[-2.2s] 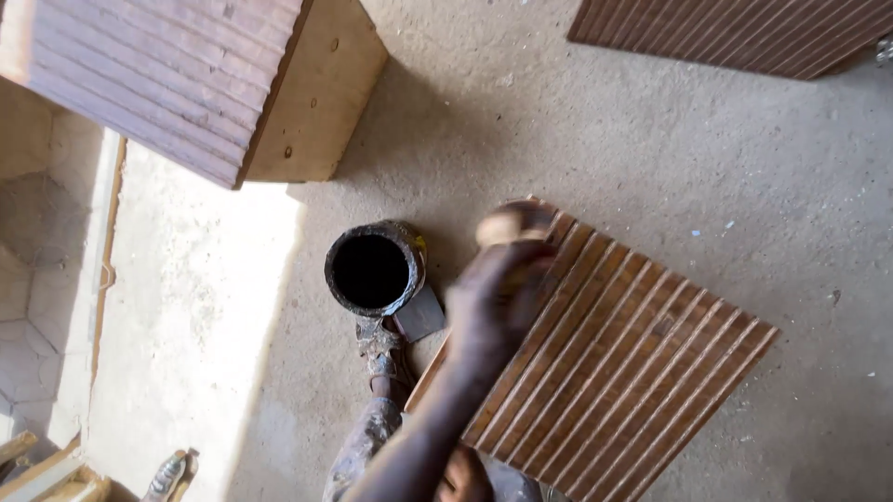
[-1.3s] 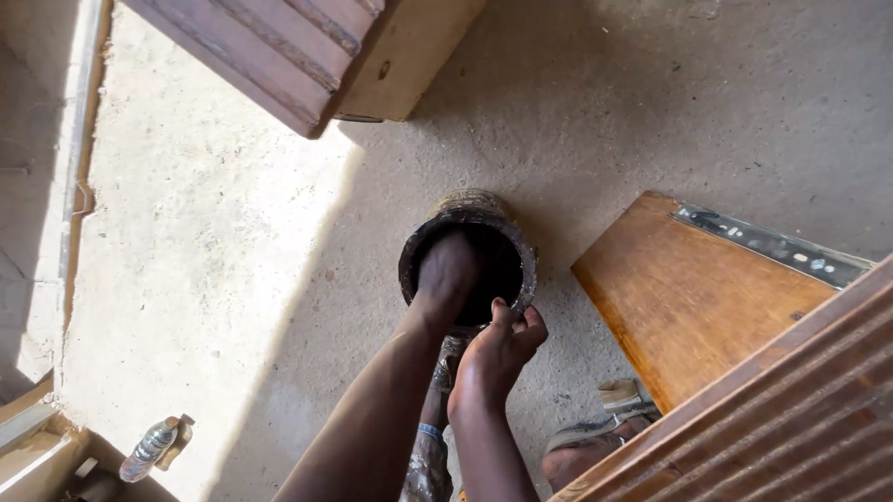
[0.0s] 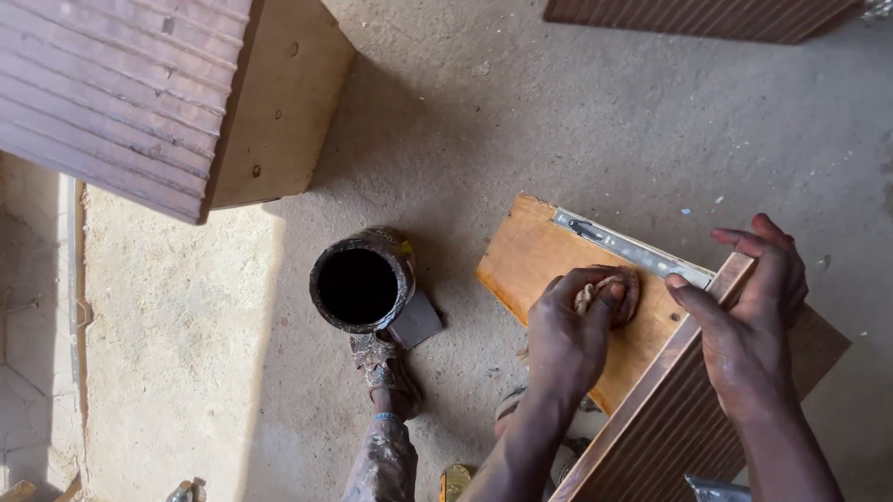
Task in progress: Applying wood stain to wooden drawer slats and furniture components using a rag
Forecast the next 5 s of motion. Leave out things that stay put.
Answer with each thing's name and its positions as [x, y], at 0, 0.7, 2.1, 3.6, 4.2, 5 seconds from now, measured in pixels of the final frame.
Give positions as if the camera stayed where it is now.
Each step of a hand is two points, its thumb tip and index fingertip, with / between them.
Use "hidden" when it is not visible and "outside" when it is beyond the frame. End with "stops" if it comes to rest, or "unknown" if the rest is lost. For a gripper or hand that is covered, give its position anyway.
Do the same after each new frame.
stain-soaked rag: [611, 293] [828, 377] [822, 427] [635, 336] [735, 465] [748, 367]
wooden drawer with slatted front and metal slide: [656, 349] [645, 345] [640, 361] [653, 363] [642, 358] [640, 343]
left hand: [616, 287]/[622, 277] [828, 407]/[852, 385] [837, 439]/[847, 422] [610, 330]/[614, 324] [759, 486]/[758, 476] [712, 366]/[744, 356]
right hand: [681, 284]/[723, 237] outside outside outside/[889, 339] outside/[892, 337] outside/[885, 320]

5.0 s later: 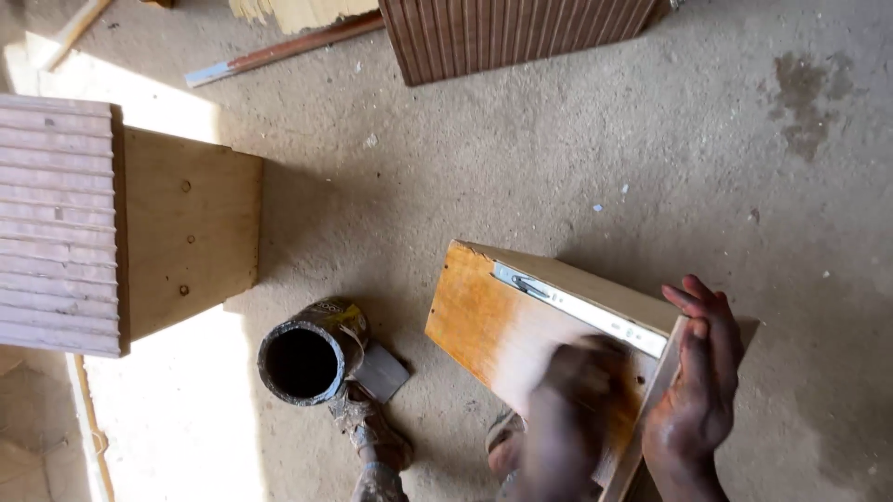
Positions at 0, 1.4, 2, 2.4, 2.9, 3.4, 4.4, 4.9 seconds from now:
stain-soaked rag: [603, 363] [563, 441] [392, 324] [447, 407] [300, 389] [327, 351] [396, 280] [392, 308]
wooden drawer with slatted front and metal slide: [572, 349] [540, 343] [495, 344] [490, 348] [419, 357] [419, 331] [474, 361] [468, 374]
left hand: [573, 369]/[598, 354] [551, 435]/[559, 439] [381, 316]/[390, 331] [437, 394]/[442, 396] [302, 379]/[297, 373] [326, 342]/[326, 363] [386, 298]/[396, 290] [374, 322]/[400, 306]
right hand: [703, 328]/[672, 298] [662, 312]/[643, 289] [571, 279]/[562, 267] [541, 267]/[541, 255] [372, 242]/[377, 219] [430, 343]/[487, 309] [446, 327]/[473, 284] [448, 328]/[471, 287]

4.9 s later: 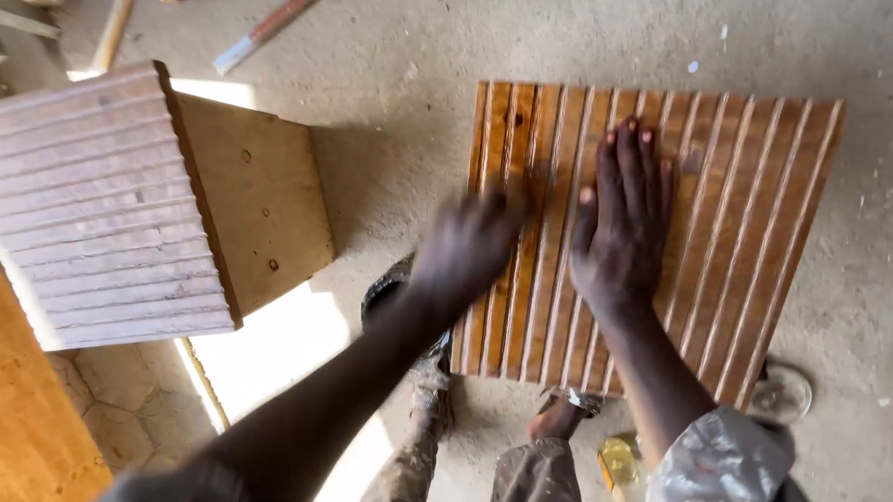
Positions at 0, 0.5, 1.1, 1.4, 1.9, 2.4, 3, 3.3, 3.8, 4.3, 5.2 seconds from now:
stain-soaked rag: [511, 199] [506, 318] [540, 258] [543, 236] [506, 251] [464, 321] [517, 342] [532, 155] [494, 291] [487, 168] [398, 309]
wooden drawer with slatted front and metal slide: [635, 240] [632, 236] [633, 241] [629, 244] [629, 239] [629, 244] [631, 242] [626, 236] [633, 245] [626, 245] [594, 232]
left hand: [491, 223]/[521, 191] [484, 328]/[520, 311] [529, 271]/[539, 261] [534, 244]/[551, 231] [496, 249]/[513, 248] [440, 327]/[468, 296] [503, 336]/[518, 308] [532, 183]/[539, 168] [483, 303]/[509, 280] [479, 179]/[499, 164] [411, 305]/[403, 323]
right hand: [595, 190]/[612, 133] [589, 184]/[605, 130] [592, 180]/[604, 133] [592, 183]/[604, 136] [594, 186]/[601, 134] [595, 188]/[599, 141] [595, 189]/[599, 142] [602, 185]/[613, 138] [613, 186]/[627, 139] [606, 187]/[624, 141] [658, 212]/[670, 200]

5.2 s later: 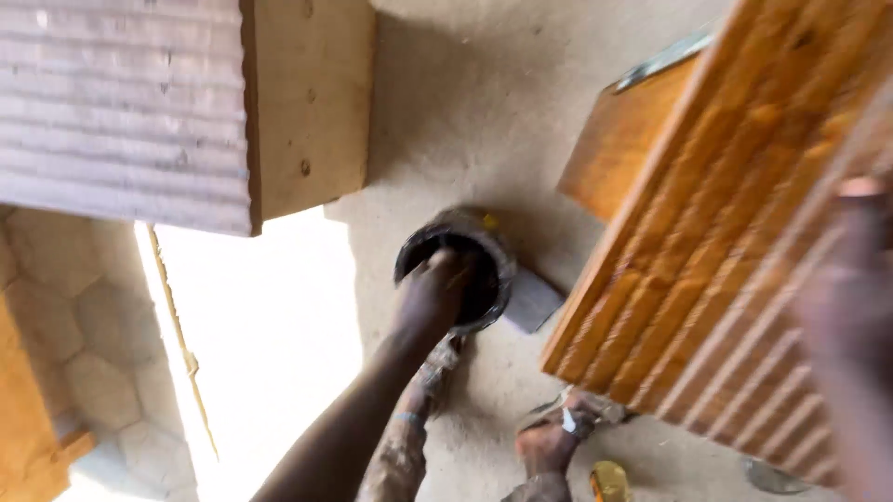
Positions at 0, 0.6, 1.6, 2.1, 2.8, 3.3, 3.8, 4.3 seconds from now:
stain-soaked rag: [449, 265] [452, 328] outside outside outside outside outside [833, 368]
wooden drawer with slatted front and metal slide: [746, 237] [804, 256] outside outside outside outside outside outside
left hand: [469, 265]/[450, 283] [453, 313]/[439, 319] outside outside outside outside outside [790, 371]/[860, 361]
right hand: [875, 233]/[888, 223] [673, 405]/[668, 414] outside outside outside outside outside outside

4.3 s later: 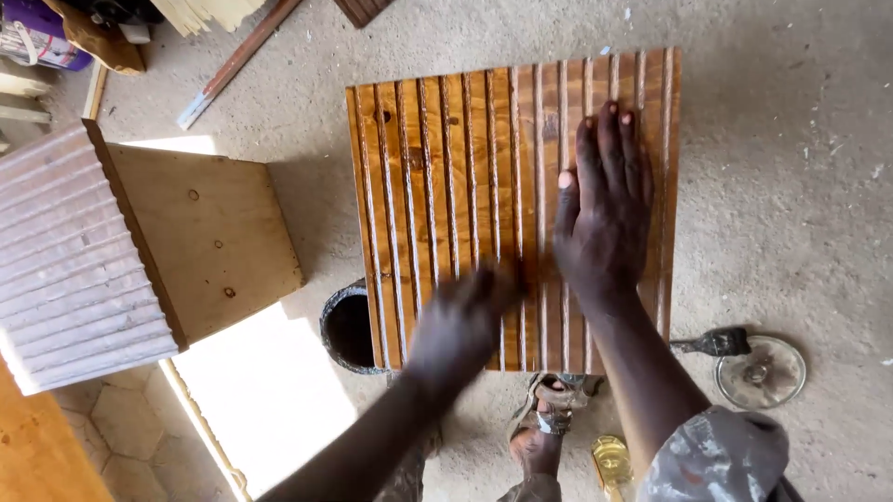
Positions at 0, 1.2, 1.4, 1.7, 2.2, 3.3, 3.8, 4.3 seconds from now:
stain-soaked rag: [505, 283] [525, 260] [510, 67] [544, 291] [559, 338] [554, 328] [509, 119] [370, 459]
wooden drawer with slatted front and metal slide: [519, 223] [522, 233] [521, 231] [522, 231] [519, 232] [514, 230] [519, 233] [497, 230]
left hand: [488, 296]/[512, 272] [502, 287]/[527, 273] [525, 88]/[524, 85] [540, 321]/[551, 317] [544, 349]/[574, 331] [553, 343]/[574, 321] [503, 124]/[502, 124] [360, 429]/[343, 397]
right hand: [572, 172]/[589, 118] [614, 169]/[616, 123] [614, 169]/[613, 126] [630, 172]/[630, 120] [652, 183]/[637, 125] [629, 187]/[609, 137] [618, 193]/[603, 138] [508, 299]/[524, 256]

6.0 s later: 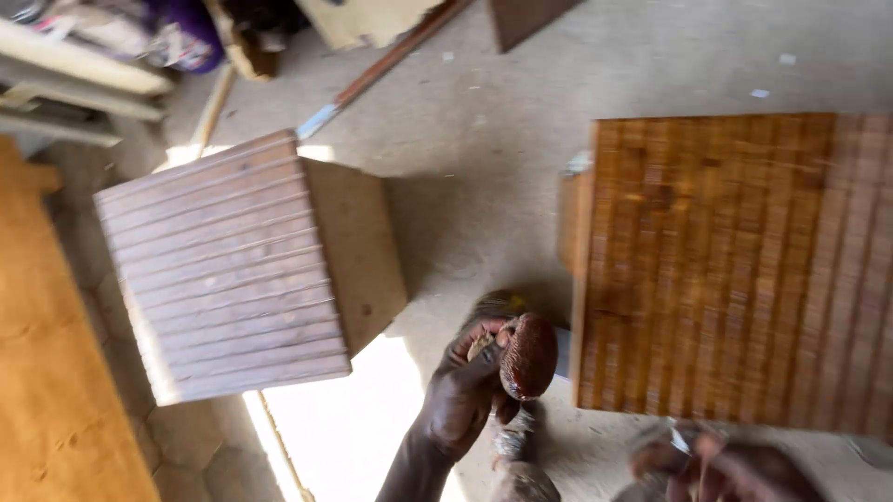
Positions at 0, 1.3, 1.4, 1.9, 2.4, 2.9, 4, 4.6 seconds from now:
stain-soaked rag: [526, 356] [834, 201] [853, 94] [872, 82] [892, 100] [886, 163] [838, 225] [831, 360]
wooden drawer with slatted front and metal slide: [746, 272] [730, 265] [737, 269] [772, 267] [765, 266] [740, 268] [761, 266] [747, 274]
left hand: [515, 346]/[522, 334] [827, 221]/[830, 219] [836, 127]/[842, 129] [831, 122]/[861, 113] [881, 131]/[880, 139] [864, 185]/[883, 180] [803, 263]/[877, 246] [808, 368]/[834, 356]

